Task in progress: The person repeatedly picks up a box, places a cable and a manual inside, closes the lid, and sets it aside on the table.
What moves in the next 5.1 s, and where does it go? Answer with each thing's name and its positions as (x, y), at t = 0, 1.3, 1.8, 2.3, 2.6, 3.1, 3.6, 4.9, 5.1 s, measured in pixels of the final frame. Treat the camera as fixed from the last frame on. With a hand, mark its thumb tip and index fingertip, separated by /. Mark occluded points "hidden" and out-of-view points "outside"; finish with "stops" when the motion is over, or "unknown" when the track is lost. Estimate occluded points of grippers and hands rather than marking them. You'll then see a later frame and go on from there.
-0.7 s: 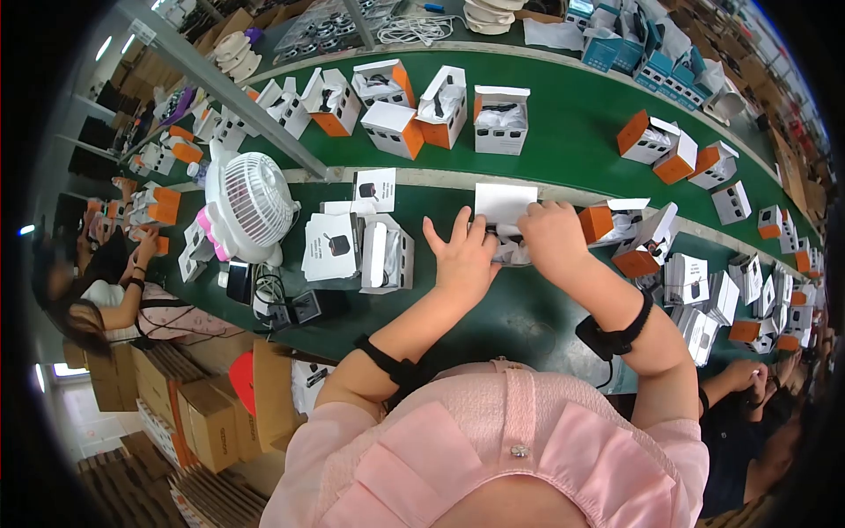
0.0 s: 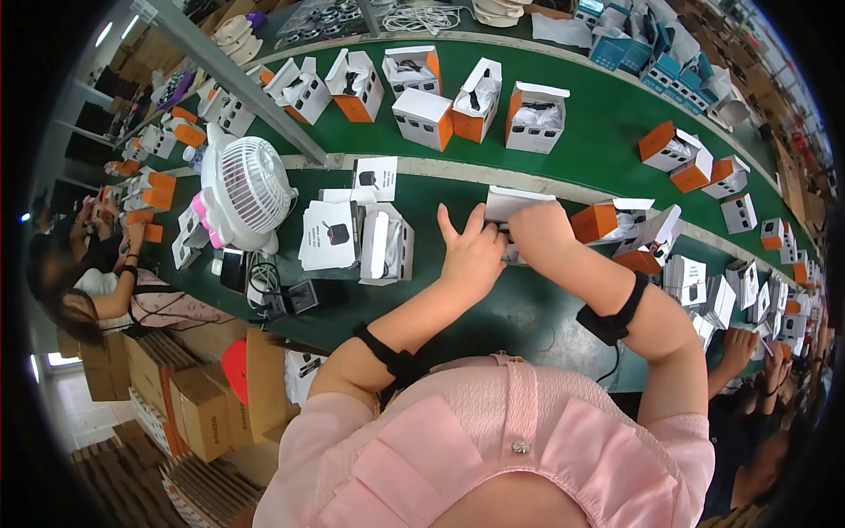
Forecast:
white and orange product box: (515, 230) (450, 226) (431, 225) (405, 216) (396, 211) (387, 210) (375, 207) (335, 199) (322, 200)
coiled black cable: hidden (438, 230) (417, 229) (396, 223) (389, 218) (378, 215) (366, 211) hidden hidden
left hand: (497, 266)/(501, 237) (434, 262)/(432, 238) (415, 261)/(412, 240) (396, 253)/(391, 231) (388, 251)/(382, 233) (377, 246)/(372, 226) (365, 244)/(360, 222) (318, 208)/(312, 185) (302, 219)/(300, 206)
right hand: (527, 240)/(528, 241) (458, 235)/(460, 233) (447, 238)/(441, 228) (409, 217)/(411, 211) (402, 212)/(399, 203) (392, 204)/(393, 201) (376, 207)/(374, 202) (348, 209)/(344, 173) (347, 211)/(325, 191)

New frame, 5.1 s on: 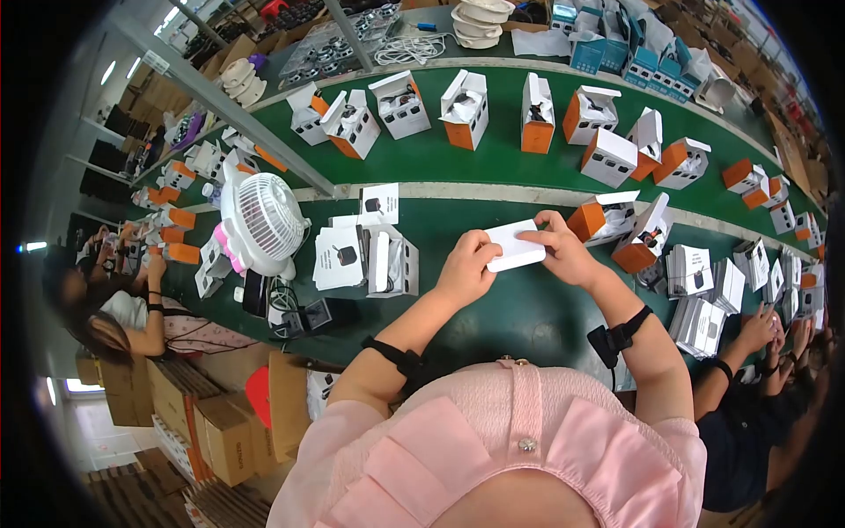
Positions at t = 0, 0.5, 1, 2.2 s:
white and orange product box: (514, 246) (485, 242) (462, 242) (420, 124)
left hand: (492, 268)/(496, 254) (471, 265)/(476, 247) (445, 272)/(452, 249) (389, 94)/(368, 96)
right hand: (539, 256)/(519, 236) (508, 255)/(493, 236) (482, 271)/(464, 241) (452, 288)/(452, 283)

